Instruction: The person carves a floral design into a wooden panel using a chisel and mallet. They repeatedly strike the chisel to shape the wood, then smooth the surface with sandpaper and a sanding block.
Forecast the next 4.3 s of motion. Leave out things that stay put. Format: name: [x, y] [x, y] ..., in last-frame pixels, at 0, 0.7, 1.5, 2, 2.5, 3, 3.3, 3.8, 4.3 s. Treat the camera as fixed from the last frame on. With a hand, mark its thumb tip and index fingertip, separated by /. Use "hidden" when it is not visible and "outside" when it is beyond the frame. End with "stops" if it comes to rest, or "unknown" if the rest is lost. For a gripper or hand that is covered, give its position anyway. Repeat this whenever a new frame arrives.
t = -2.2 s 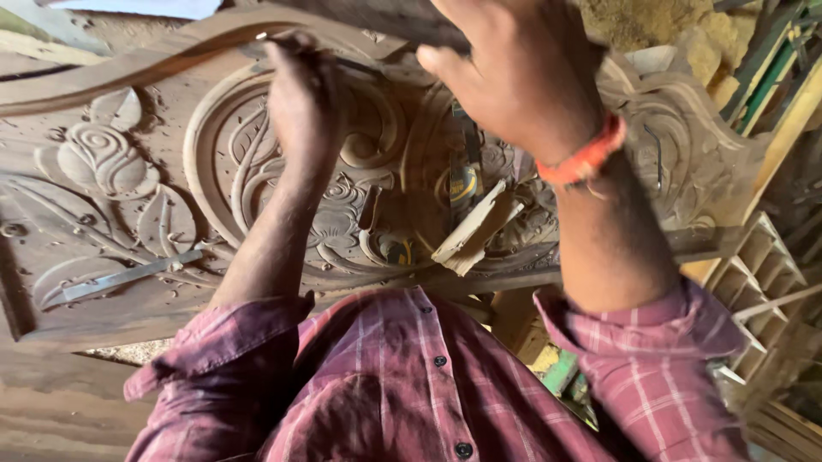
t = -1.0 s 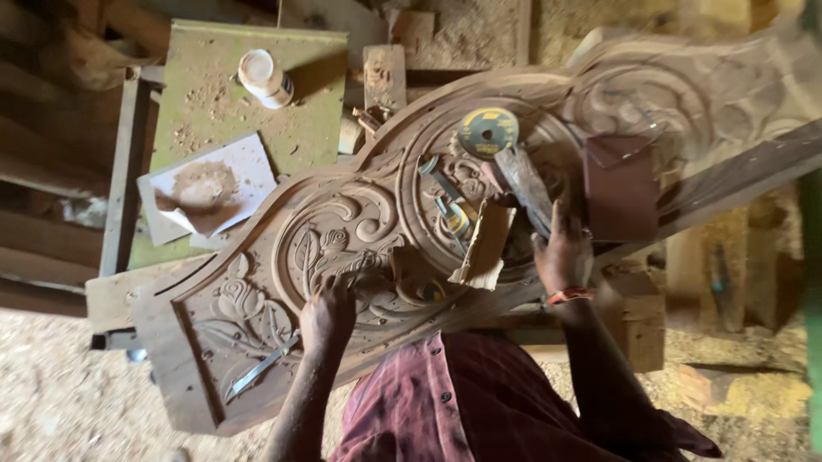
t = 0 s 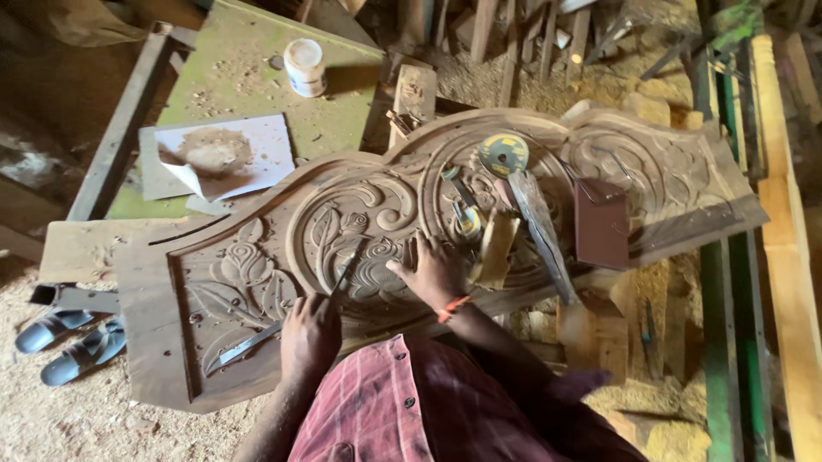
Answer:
left hand: [334, 311]/[330, 308] [331, 269]/[320, 251] [323, 248]/[309, 234] [325, 245]/[309, 238] [320, 244]/[306, 237] stops
right hand: [401, 261]/[421, 239] [408, 204]/[404, 199] [388, 202]/[379, 196] [387, 194]/[379, 185] [406, 195]/[397, 192] [410, 198]/[401, 196] [391, 184]/[385, 183] [398, 200]/[395, 196] [407, 225]/[403, 219]

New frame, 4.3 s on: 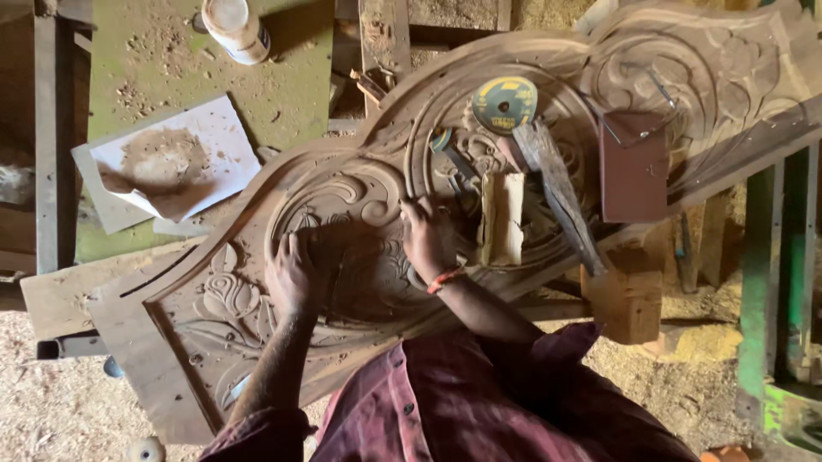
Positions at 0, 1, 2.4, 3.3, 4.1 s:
left hand: [313, 237]/[299, 232] [315, 241]/[303, 246] [327, 245]/[309, 227] [332, 248]/[309, 229] [329, 243]/[304, 224]
right hand: [408, 203]/[402, 197] [403, 192]/[396, 184] [403, 176]/[393, 171] [396, 232]/[380, 226] [391, 225]/[380, 221]

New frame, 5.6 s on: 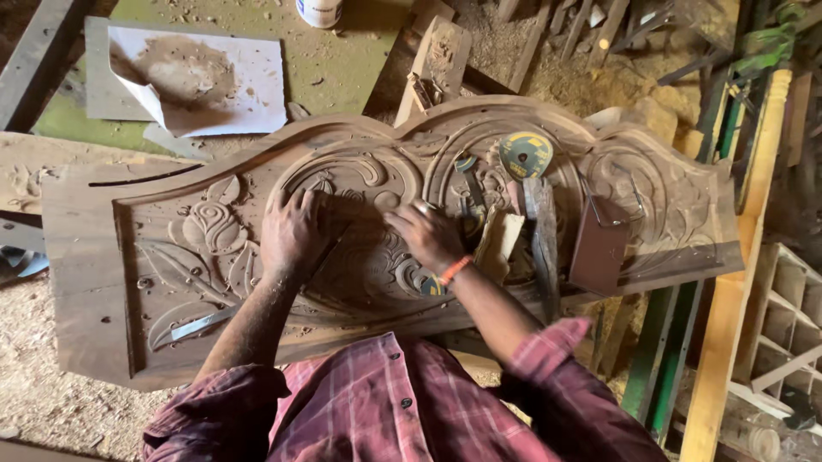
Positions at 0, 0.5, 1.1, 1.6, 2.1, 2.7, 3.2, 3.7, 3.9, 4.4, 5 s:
yellow-green abrasive disc fragment: [433, 285] [433, 285] [433, 285] [460, 283] [425, 290] [372, 179] [369, 158] [377, 140] [361, 146] [366, 155] [372, 146]
left hand: [325, 220]/[308, 192] [326, 213]/[308, 191] [324, 196]/[310, 195] [355, 264]/[358, 253] [419, 294]/[422, 271] [384, 189]/[373, 179] [378, 166]/[376, 158] [378, 145]/[376, 145] [370, 154]/[366, 145] [371, 168]/[369, 159] [370, 159]/[373, 149]
right hand: [410, 216]/[388, 209] [415, 218]/[401, 211] [454, 206]/[444, 194] [446, 285]/[449, 279] [416, 276]/[409, 288] [462, 306]/[448, 306] [431, 334]/[425, 322] [425, 326]/[418, 317] [424, 328]/[418, 318] [423, 307]/[424, 302] [387, 254]/[398, 242]

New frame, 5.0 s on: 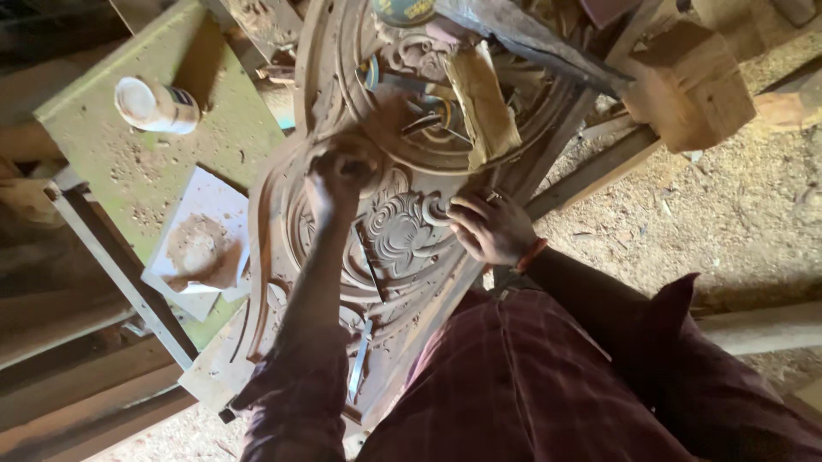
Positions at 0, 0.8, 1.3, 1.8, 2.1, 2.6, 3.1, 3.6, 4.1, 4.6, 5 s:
yellow-green abrasive disc fragment: [352, 167] [350, 157] [345, 148] [348, 169] [353, 177] [344, 178] [424, 241] [441, 255] [397, 210] [393, 217] [378, 228]
left hand: [367, 170]/[358, 164] [360, 151]/[358, 162] [356, 143]/[356, 145] [373, 167]/[364, 171] [374, 174]/[363, 181] [365, 185]/[352, 182] [425, 247]/[432, 242] [444, 257]/[433, 252] [376, 279]/[349, 289] stops
right hand: [453, 229]/[450, 212] [454, 228]/[448, 214] [456, 230]/[451, 216] [455, 228]/[451, 213] [453, 229]/[448, 213] [459, 226]/[453, 214] [431, 237]/[408, 224] [427, 244]/[418, 244] [395, 225]/[388, 221] [388, 235]/[382, 229] [381, 240]/[376, 232]

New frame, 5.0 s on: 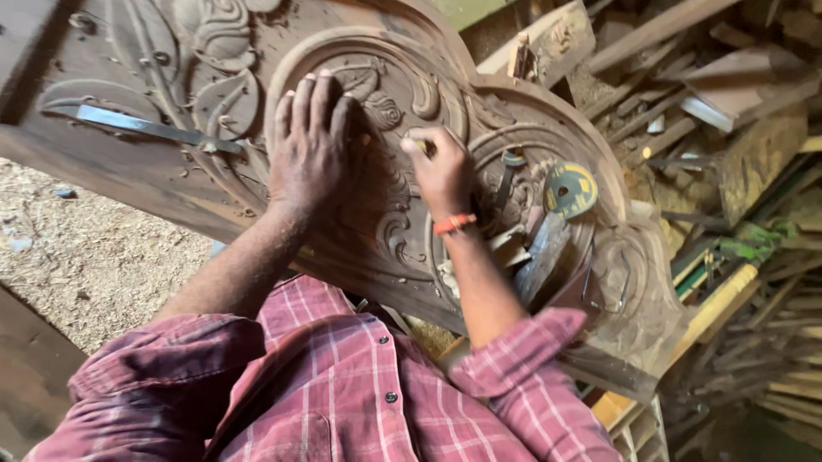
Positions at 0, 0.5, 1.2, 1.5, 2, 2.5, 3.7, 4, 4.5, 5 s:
yellow-green abrasive disc fragment: [421, 146] [423, 151] [423, 149] [418, 153] [444, 164] [478, 144] [458, 139] [462, 116] [457, 88] [435, 56]
left hand: [364, 137]/[343, 93] [367, 142]/[345, 95] [365, 139]/[345, 90] [364, 136]/[344, 88] [364, 132]/[344, 82] [368, 131]/[347, 81] [366, 123]/[347, 68] [365, 118]/[348, 63] [361, 112]/[350, 59] [359, 108]/[348, 55]
right hand: [409, 149]/[419, 145] [411, 137]/[419, 136] [422, 125]/[430, 124] [417, 131]/[425, 131] [433, 154]/[442, 154] [477, 141]/[484, 137] [453, 139]/[466, 136] [465, 104]/[479, 104] [464, 86]/[475, 82] [449, 46]/[453, 43]

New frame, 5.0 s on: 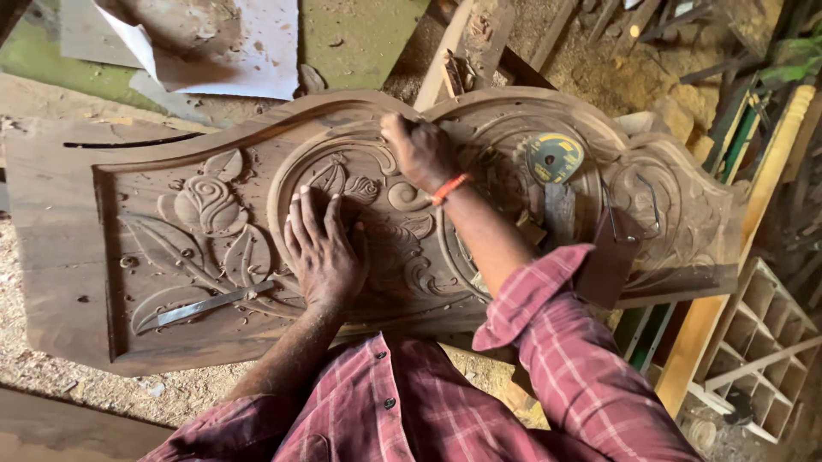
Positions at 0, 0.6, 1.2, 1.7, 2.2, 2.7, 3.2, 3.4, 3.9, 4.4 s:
yellow-green abrasive disc fragment: [389, 132] [418, 141] [423, 138] [400, 267] [410, 285] stops
small pinkish sanding block: [537, 201] [537, 201] [537, 201] [537, 201] [537, 201] [537, 201] [532, 219] [544, 217] [481, 229] [442, 195]
left hand: [359, 225]/[331, 195] [365, 225]/[337, 194] [370, 227]/[341, 197] [366, 225]/[335, 195] [379, 274]/[356, 246] [380, 358]/[374, 337] [402, 355]/[408, 332] [406, 343]/[415, 322] [382, 251]/[361, 217] [373, 249]/[355, 212]
right hand: [394, 130]/[397, 126] [411, 137]/[415, 130] [426, 139]/[430, 162] [428, 269]/[432, 249] [489, 256]/[503, 247] [507, 257]/[512, 250] [532, 251]/[545, 238] [580, 258]/[570, 237] [486, 246]/[501, 224] [441, 217]/[444, 210]

